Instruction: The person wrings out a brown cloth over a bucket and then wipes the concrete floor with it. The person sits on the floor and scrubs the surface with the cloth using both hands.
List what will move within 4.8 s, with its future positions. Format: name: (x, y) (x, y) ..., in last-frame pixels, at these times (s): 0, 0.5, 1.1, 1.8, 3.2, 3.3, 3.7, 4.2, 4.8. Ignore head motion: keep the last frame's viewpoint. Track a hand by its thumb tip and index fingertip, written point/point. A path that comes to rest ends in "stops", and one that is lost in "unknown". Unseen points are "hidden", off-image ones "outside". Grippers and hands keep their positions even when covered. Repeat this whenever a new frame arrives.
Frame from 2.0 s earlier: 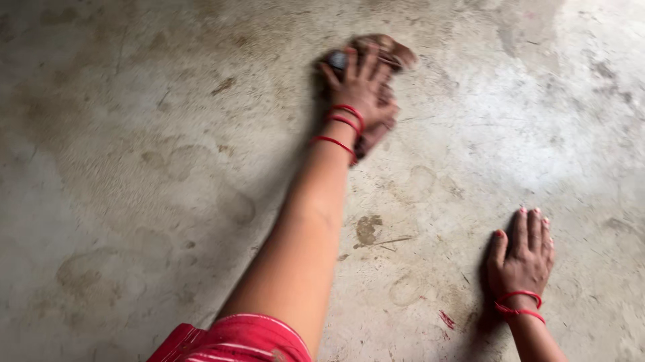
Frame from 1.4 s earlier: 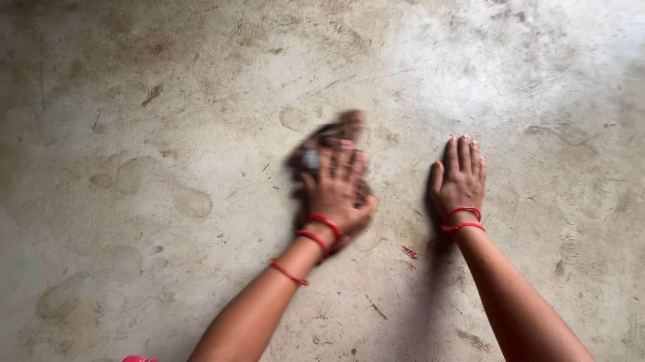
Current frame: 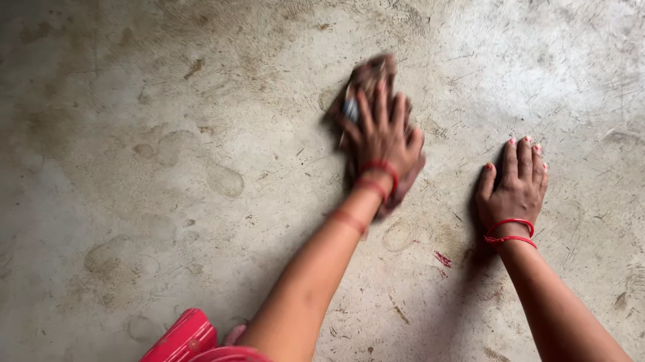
brown cloth: (379, 131) (268, 67) (254, 83) (474, 18) (459, 77) (427, 125) (473, 217) (471, 142) (550, 158)
left hand: (414, 130)/(398, 93) (297, 59)/(278, 30) (277, 61)/(243, 47) (510, 28)/outside (486, 98)/(493, 60) (462, 139)/(465, 100) (499, 242)/(519, 204) (497, 142)/(512, 102) (572, 179)/(591, 143)
right hand: (489, 167)/(512, 140) (490, 167)/(513, 141) (489, 168)/(513, 141) (494, 158)/(518, 128) (601, 94)/(627, 70) (601, 94)/(625, 71) (581, 134)/(598, 108) (558, 166)/(580, 138) outside

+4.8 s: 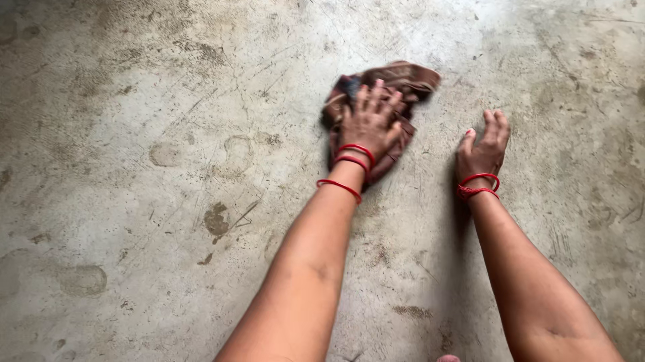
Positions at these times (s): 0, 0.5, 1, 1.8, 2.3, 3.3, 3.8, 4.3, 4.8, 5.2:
brown cloth: (375, 116) (233, 197) (362, 140) (211, 154) (375, 147) (381, 197) (402, 87) (344, 102) (420, 138) (459, 50)
left hand: (398, 126)/(395, 91) (270, 189)/(251, 159) (395, 151)/(392, 121) (248, 157)/(225, 127) (409, 167)/(409, 135) (417, 213)/(416, 181) (432, 95)/(431, 71) (374, 113)/(362, 81) (440, 156)/(449, 131) (478, 66)/(484, 41)
right hand: (470, 131)/(483, 112) (456, 149)/(470, 128) (459, 147)/(469, 128) (460, 148)/(470, 129) (458, 148)/(471, 129) (453, 151)/(469, 130) (458, 152)/(475, 131) (459, 151)/(475, 129) (458, 152)/(473, 133) (463, 153)/(479, 130)

